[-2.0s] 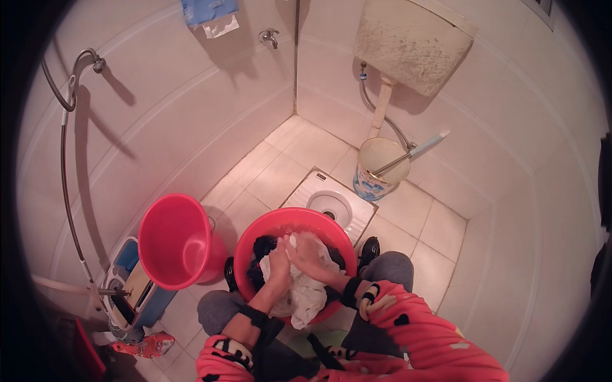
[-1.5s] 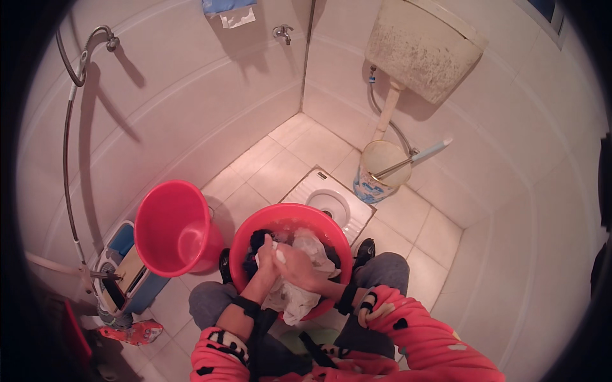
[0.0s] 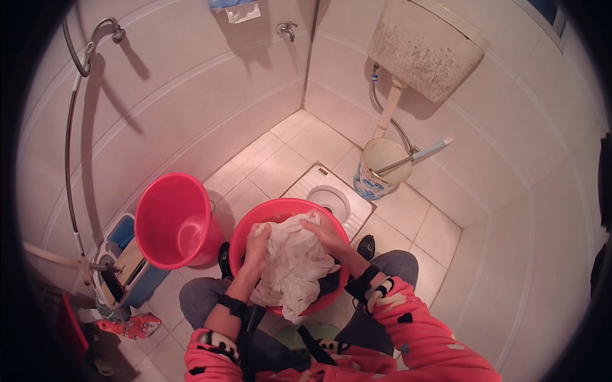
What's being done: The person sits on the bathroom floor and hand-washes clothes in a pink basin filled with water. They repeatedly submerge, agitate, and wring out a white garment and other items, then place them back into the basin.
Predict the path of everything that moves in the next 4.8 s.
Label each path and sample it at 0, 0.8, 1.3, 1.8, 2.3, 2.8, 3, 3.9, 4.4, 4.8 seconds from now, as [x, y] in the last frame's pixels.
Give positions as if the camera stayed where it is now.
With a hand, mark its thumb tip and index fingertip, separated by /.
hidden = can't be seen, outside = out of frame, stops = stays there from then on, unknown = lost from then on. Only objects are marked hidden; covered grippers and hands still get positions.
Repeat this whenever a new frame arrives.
white garment: [292, 265] [298, 275] [296, 278] [295, 277] [295, 277] [296, 278] [296, 277] [293, 268] [297, 276] [296, 277]
left hand: [266, 223]/[269, 226] [271, 232]/[284, 236] [276, 237]/[287, 239] [279, 238]/[290, 244] [278, 238]/[287, 242] [271, 237]/[281, 239] [276, 238]/[286, 242] [269, 228]/[272, 228] [280, 238]/[295, 242] [277, 239]/[290, 243]
right hand: [301, 223]/[300, 221] [274, 241]/[280, 242] [281, 241]/[287, 240] [284, 235]/[291, 232] [283, 238]/[290, 236] [278, 247]/[285, 245] [281, 241]/[289, 239] [302, 232]/[305, 231] [282, 240]/[287, 239] [282, 241]/[285, 238]

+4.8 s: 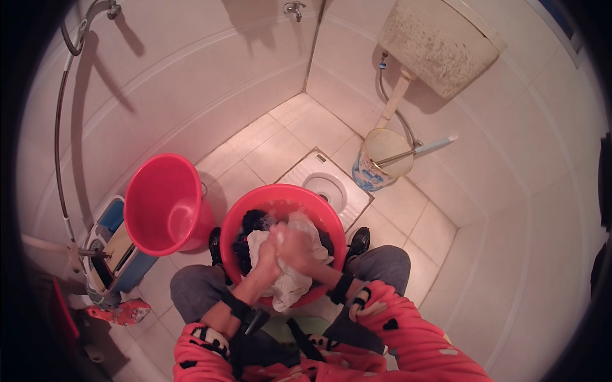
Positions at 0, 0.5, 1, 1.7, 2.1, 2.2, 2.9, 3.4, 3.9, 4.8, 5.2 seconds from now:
left hand: [270, 228]/[284, 233] [275, 230]/[286, 235] [271, 228]/[285, 234] [274, 230]/[287, 233] [273, 229]/[285, 232] [275, 231]/[285, 234] [271, 229]/[285, 232] [261, 215]/[266, 218] [268, 225]/[287, 233] stops
right hand: [275, 231]/[279, 228] [278, 228]/[284, 230] [276, 230]/[283, 231] [279, 230]/[285, 231] [275, 233]/[282, 233] [278, 229]/[285, 230] [274, 240]/[279, 241] [296, 226]/[298, 225] [270, 254]/[276, 247] [273, 241]/[280, 242] [272, 244]/[280, 246]

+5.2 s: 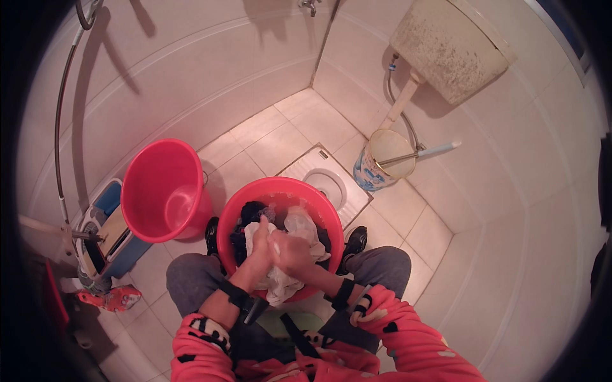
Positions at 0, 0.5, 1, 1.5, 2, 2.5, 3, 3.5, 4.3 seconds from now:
left hand: [266, 217]/[282, 225] [271, 219]/[286, 226] [278, 224]/[292, 231] [277, 225]/[288, 233] [273, 223]/[284, 228] [266, 220]/[279, 224] [267, 220]/[281, 227] [273, 220]/[287, 226] [278, 252]/[277, 236]
right hand: [272, 236]/[280, 239] [278, 229]/[283, 230] [286, 220]/[292, 212] [283, 226]/[286, 210] [280, 232]/[283, 215] [277, 241]/[276, 221] [274, 239]/[275, 222] [280, 228]/[281, 219] [314, 243]/[312, 237]

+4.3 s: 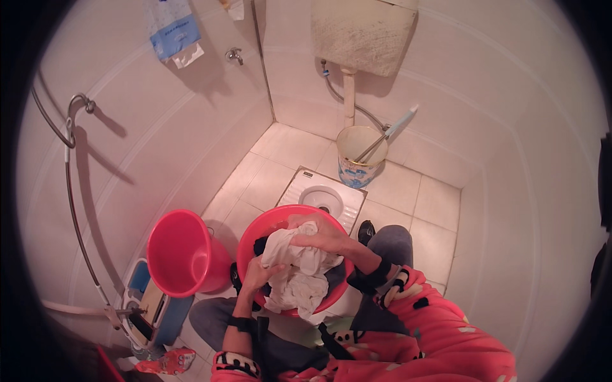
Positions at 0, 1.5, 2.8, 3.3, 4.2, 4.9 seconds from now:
left hand: [284, 267]/[280, 255] [265, 244]/[277, 244] [266, 245]/[281, 246] [260, 238]/[277, 234] [268, 246]/[282, 253] [267, 248]/[280, 250]
right hand: [294, 244]/[292, 241] [270, 237]/[279, 240] [270, 243]/[277, 245] [293, 228]/[294, 230] [277, 260]/[282, 262] [272, 264]/[279, 264]

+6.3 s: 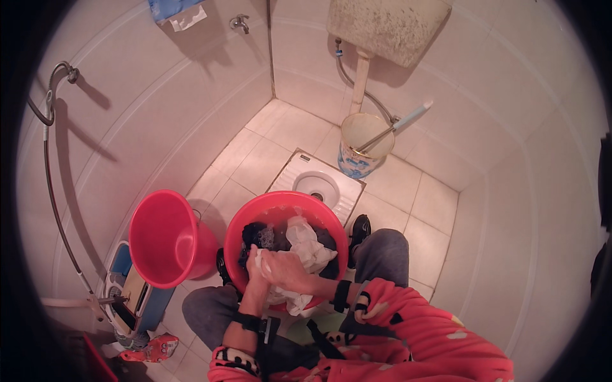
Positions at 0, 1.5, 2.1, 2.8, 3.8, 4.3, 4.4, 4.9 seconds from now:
white garment: [300, 262] [299, 271] [300, 262] [299, 263] [289, 255] [296, 272] [297, 274] [289, 257]
left hand: [256, 243]/[267, 248] [263, 247]/[275, 246] [256, 244]/[268, 249] [255, 243]/[265, 246] [263, 227]/[257, 224] [282, 239]/[272, 226] [280, 242]/[276, 229] [262, 224]/[264, 221]
right hand: [264, 258]/[270, 254] [271, 247]/[278, 247] [266, 263]/[271, 259] [263, 277]/[266, 267] [292, 208]/[298, 211] [291, 232]/[285, 220] [291, 232]/[285, 222] [293, 218]/[291, 210]

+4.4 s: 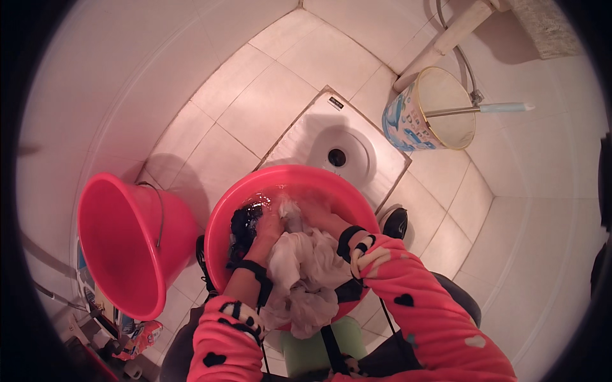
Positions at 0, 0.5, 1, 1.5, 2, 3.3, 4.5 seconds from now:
white garment: [302, 271] [299, 261] [304, 331] [305, 323] [298, 298] [304, 303] [299, 305]
left hand: [283, 221]/[278, 200] [261, 211]/[265, 203] [248, 314]/[260, 287] [278, 260]/[295, 258] [297, 247]/[309, 245] [265, 267]/[269, 260] [306, 263]/[322, 261]
right hand: [300, 212]/[293, 195] [311, 208]/[308, 192] [335, 297]/[330, 278] [308, 335]/[310, 323] [301, 303]/[307, 290] [332, 292]/[326, 280] [310, 309]/[317, 297]

